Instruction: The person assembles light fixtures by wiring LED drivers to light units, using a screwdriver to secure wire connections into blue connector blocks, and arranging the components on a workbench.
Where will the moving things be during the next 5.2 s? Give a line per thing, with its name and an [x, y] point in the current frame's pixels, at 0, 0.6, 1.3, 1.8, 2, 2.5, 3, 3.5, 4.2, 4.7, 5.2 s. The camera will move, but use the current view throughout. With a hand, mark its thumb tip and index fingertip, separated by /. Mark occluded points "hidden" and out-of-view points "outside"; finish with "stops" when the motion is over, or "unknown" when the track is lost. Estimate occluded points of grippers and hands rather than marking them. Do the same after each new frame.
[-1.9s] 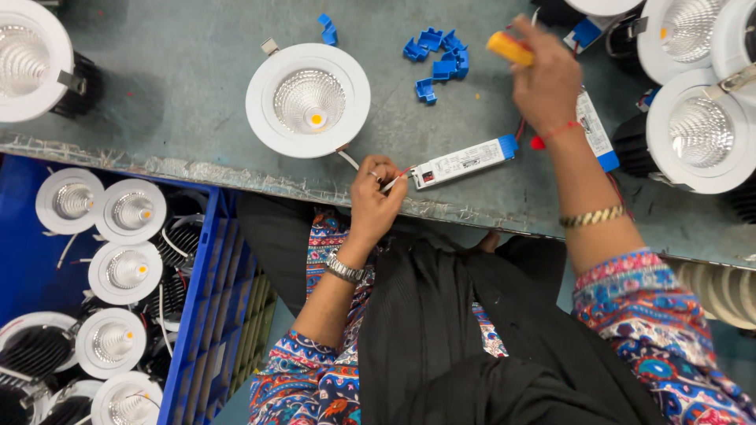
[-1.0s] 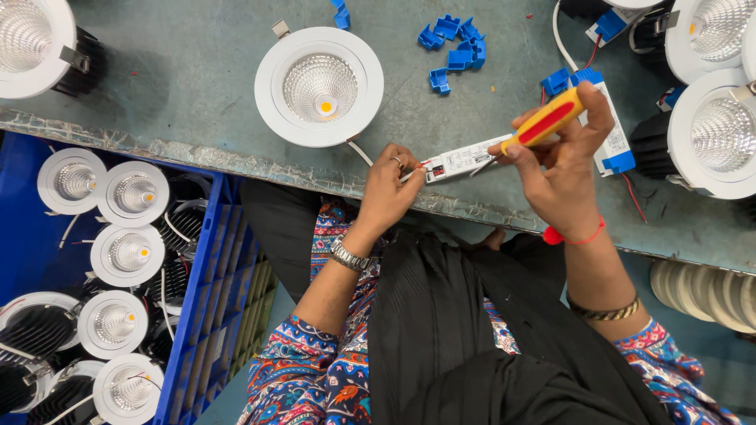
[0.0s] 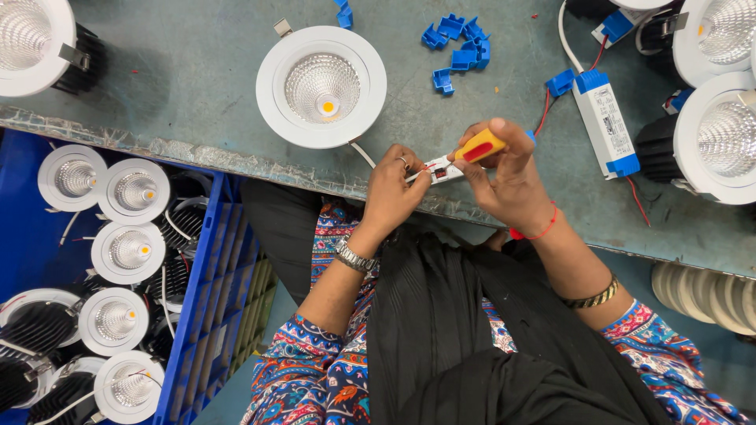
yellow and red screwdriver: [475, 149] [474, 165] [478, 156] [479, 156] [479, 155] [474, 165] [479, 159] [484, 158] [487, 165] stops
right hand: [457, 163]/[493, 123] [458, 170]/[492, 151] [462, 166]/[507, 131] [459, 167]/[500, 133] [460, 167]/[500, 132] [458, 170]/[487, 148] [460, 169]/[494, 143] [465, 168]/[504, 139] [466, 173]/[506, 155] [467, 171]/[512, 145] [465, 172]/[508, 145]

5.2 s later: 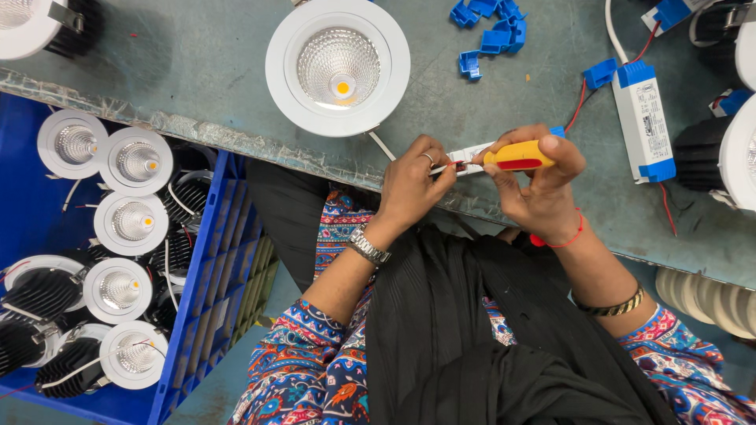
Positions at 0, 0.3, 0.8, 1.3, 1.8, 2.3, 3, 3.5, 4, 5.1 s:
yellow and red screwdriver: [510, 158] [504, 163] [508, 167] [601, 123] [519, 108] [524, 109] [524, 104] [528, 110] stops
white LED driver with blue end: [484, 155] [484, 155] [484, 155] [484, 155] [493, 129] [491, 128] [494, 142] [501, 142] [500, 145] [505, 148]
left hand: [452, 166]/[444, 166] [452, 166]/[444, 165] [455, 169]/[448, 166] [454, 171]/[449, 169] [454, 175]/[449, 170] [450, 181]/[445, 176] [455, 177]/[450, 171] [447, 185]/[440, 182] [448, 179]/[447, 174] [455, 179]/[454, 172]
right hand: [486, 163]/[538, 139] [481, 165]/[526, 150] [483, 166]/[534, 150] [570, 112]/[658, 70] [510, 84]/[554, 44] [513, 88]/[560, 51] [518, 82]/[562, 43] [521, 86]/[568, 48] stops

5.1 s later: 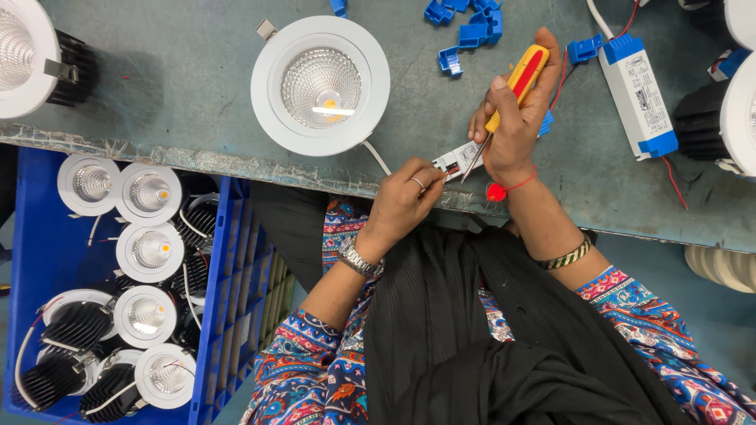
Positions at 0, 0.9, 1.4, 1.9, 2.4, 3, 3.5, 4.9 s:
yellow and red screwdriver: [509, 102] [512, 139] [503, 156] [498, 169] [492, 169] [555, 40] [440, 79] [440, 79]
white LED driver with blue end: [475, 152] [479, 152] [491, 136] [491, 136] [496, 134] [487, 131] [514, 138] [533, 125]
small blue plastic terminal cap: hidden hidden hidden hidden hidden hidden [448, 0] [492, 130]
left hand: [442, 182]/[440, 175] [446, 180]/[443, 175] [447, 185]/[442, 182] [447, 185]/[441, 182] [452, 187]/[448, 184] [458, 180]/[445, 150] [475, 161]/[472, 130] [473, 138]/[472, 132]
right hand: [498, 82]/[540, 37] [487, 154]/[540, 109] [480, 167]/[530, 127] [475, 173]/[517, 149] [468, 176]/[506, 155] [537, 70]/[579, 23] [446, 17]/outside [491, 142]/[500, 125]

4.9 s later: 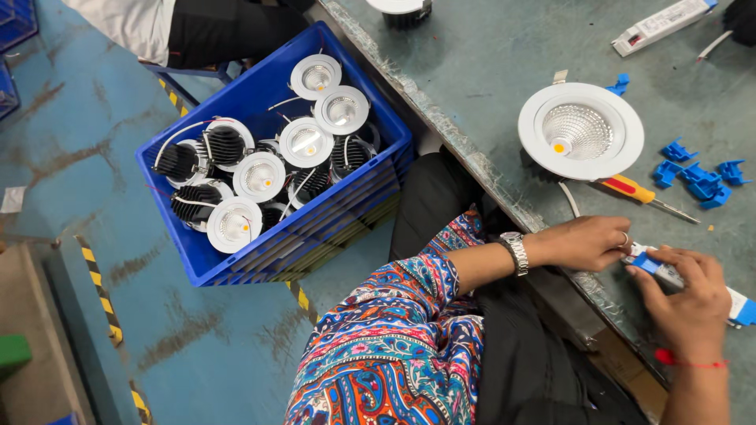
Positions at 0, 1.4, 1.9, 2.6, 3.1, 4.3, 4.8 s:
white LED driver with blue end: [691, 283] [721, 281] outside [726, 290] [703, 296] [692, 292] [701, 282]
small blue plastic terminal cap: [645, 262] [664, 255] [661, 257] [656, 262] [655, 269] [647, 264] [653, 258]
left hand: [621, 257]/[622, 252] [622, 250]/[617, 247] [622, 250]/[615, 247] [622, 251]/[619, 249] [639, 286]/[645, 258] [613, 272]/[623, 251] [605, 281]/[644, 263]
right hand: [637, 271]/[657, 263] [645, 271]/[662, 263] [650, 261]/[659, 258] [633, 277]/[640, 255] [647, 297]/[665, 267] [639, 289]/[660, 263] [639, 279]/[666, 257]

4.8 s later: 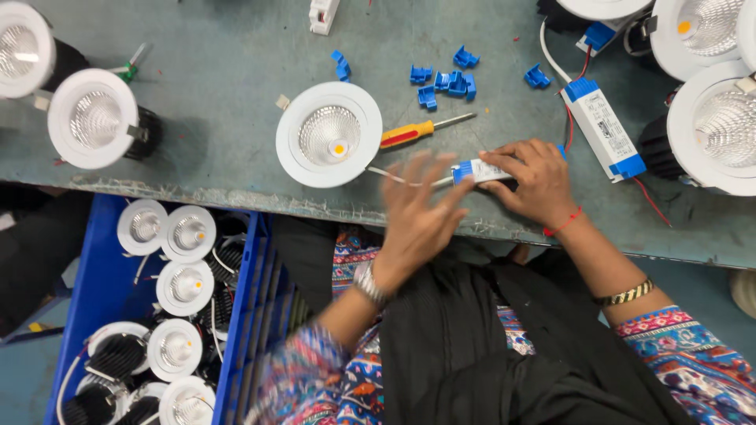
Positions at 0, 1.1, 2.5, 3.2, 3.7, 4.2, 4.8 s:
white LED driver with blue end: [502, 165] [616, 47] [615, 54] stops
small blue plastic terminal cap: [462, 172] [592, 15] [574, 27] stops
white round downlight: hidden hidden outside [293, 133] [350, 141] stops
white LED driver with blue end: [324, 12] [324, 12] [324, 12] [324, 12] outside [473, 23] [512, 180]
left hand: [455, 210]/[462, 179] outside outside [343, 144]/[348, 117] [362, 196]/[376, 165] [396, 186]/[391, 179] [471, 179]/[474, 168]
right hand: [481, 186]/[481, 156] [608, 85]/[603, 64] [557, 98]/[543, 96] [424, 69]/[404, 58] outside [504, 57]/[488, 13] [513, 194]/[492, 167]

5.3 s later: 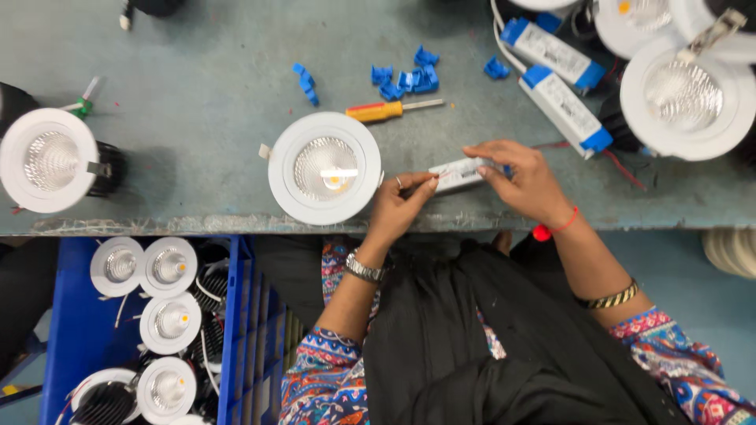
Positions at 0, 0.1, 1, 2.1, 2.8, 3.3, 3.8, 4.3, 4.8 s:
yellow and red screwdriver: [391, 109] [391, 109] [457, 71] [518, 123] [461, 162] [456, 166] [473, 169] [496, 127] [440, 185]
white LED driver with blue end: [470, 172] [468, 171] [440, 164] stops
left hand: [433, 185]/[435, 176] [428, 181]/[430, 173] [416, 182]/[411, 187] [421, 185]/[416, 184] stops
right hand: [480, 171]/[469, 150] [477, 158]/[465, 141] [454, 84]/[458, 59] [500, 136]/[571, 93] [452, 179]/[475, 139] [449, 183]/[466, 146] [462, 181]/[494, 151] [491, 117]/[536, 73] [436, 188]/[433, 176]

